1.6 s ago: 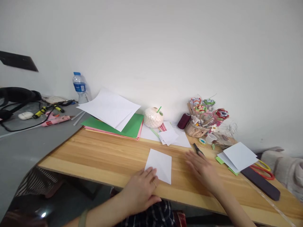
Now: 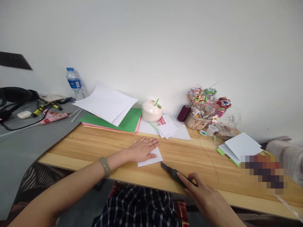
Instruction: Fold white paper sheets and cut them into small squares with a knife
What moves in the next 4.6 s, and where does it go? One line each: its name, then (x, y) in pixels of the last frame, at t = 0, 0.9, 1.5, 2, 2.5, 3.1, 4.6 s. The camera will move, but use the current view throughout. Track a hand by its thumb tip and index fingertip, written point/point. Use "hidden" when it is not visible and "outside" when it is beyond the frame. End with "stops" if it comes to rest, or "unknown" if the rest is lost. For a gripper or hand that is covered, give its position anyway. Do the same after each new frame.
dark green utility knife: (179, 178) (176, 177) (177, 174) (174, 167) (171, 158) (165, 150) (204, 155)
small white paper sheet: (150, 154) (150, 155) (149, 155) (149, 155) (150, 154) (149, 152) (153, 170)
right hand: (188, 189)/(177, 174) (181, 185)/(174, 171) (181, 182)/(174, 167) (177, 173)/(171, 161) (173, 163)/(167, 152) (167, 152)/(164, 143) (166, 171)/(166, 152)

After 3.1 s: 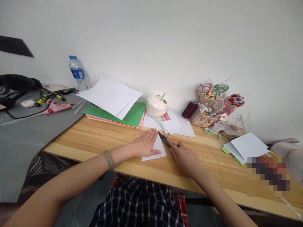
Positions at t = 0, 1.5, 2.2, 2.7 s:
dark green utility knife: (170, 146) (210, 154) stops
small white paper sheet: (153, 148) (158, 166) (164, 162) (167, 160)
small white paper sheet: hidden (157, 154) (141, 143) (138, 140)
left hand: (162, 153)/(157, 133) (153, 157)/(145, 157) (150, 169)/(157, 155) (160, 167)/(163, 171)
right hand: (171, 149)/(168, 139) (170, 167)/(172, 149) (174, 173)/(170, 172) (176, 172)/(172, 164)

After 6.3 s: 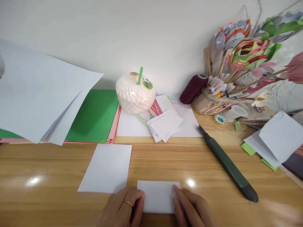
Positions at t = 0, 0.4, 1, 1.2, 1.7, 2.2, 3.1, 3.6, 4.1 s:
dark green utility knife: (228, 165) (228, 165) (228, 165) (228, 165) (228, 165) (228, 165) (228, 165) (228, 165) (220, 182)
small white paper sheet: hidden (158, 196) (161, 198) (159, 200) (160, 208) (151, 212) (158, 223) (157, 194) (152, 175)

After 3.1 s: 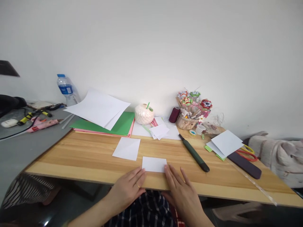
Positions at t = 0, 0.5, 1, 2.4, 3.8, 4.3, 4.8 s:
dark green utility knife: (194, 154) (194, 154) (186, 156) (171, 183) (167, 177) (167, 170) (165, 161)
small white paper sheet: (154, 165) (154, 156) (152, 153) stops
left hand: (145, 188)/(147, 175) (147, 172)/(155, 168) (151, 162)/(154, 159) (150, 158)/(154, 159) (148, 158)/(154, 149) (148, 158)/(152, 149) (148, 159)/(151, 147)
right hand: (160, 191)/(164, 168) (184, 155)/(185, 146) (188, 162)/(187, 152) (185, 195)/(172, 180) (176, 188)/(170, 173) (173, 179)/(168, 167) (169, 168)/(165, 157)

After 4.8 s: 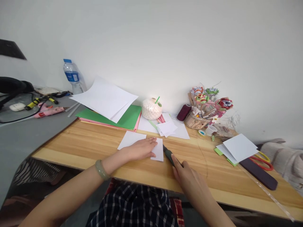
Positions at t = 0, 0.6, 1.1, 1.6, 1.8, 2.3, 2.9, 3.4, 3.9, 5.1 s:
dark green utility knife: (173, 161) (172, 157) (179, 155) (186, 158) (194, 157) (193, 156) (199, 156) stops
small white paper sheet: (158, 149) (157, 149) (157, 149) (160, 149) (167, 128) stops
small white paper sheet: (131, 141) (131, 141) (131, 141) (131, 141) (131, 141) (134, 144) (148, 160) (153, 169) (152, 171) (151, 167)
left hand: (154, 156)/(157, 144) (154, 156)/(157, 144) (155, 155)/(157, 145) (159, 146)/(159, 140) (166, 129)/(163, 129) (149, 162)/(147, 147) (150, 175)/(151, 173) (142, 169)/(143, 167) (139, 171)/(142, 176) (138, 171)/(145, 171)
right hand: (176, 168)/(172, 156) (176, 164)/(172, 153) (183, 162)/(180, 151) (188, 164)/(185, 153) (195, 164)/(194, 153) (195, 160)/(195, 151) (158, 189)/(154, 165) (164, 169)/(166, 159) (163, 170)/(164, 173) (166, 180)/(161, 179)

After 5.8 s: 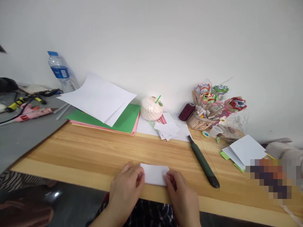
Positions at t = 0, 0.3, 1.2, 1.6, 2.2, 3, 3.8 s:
left hand: (140, 173)/(142, 172) (140, 172)/(142, 175) (140, 172)/(145, 167) (140, 172)/(145, 166) (140, 173)/(145, 166) (146, 177)/(152, 173) (133, 195)/(144, 186)

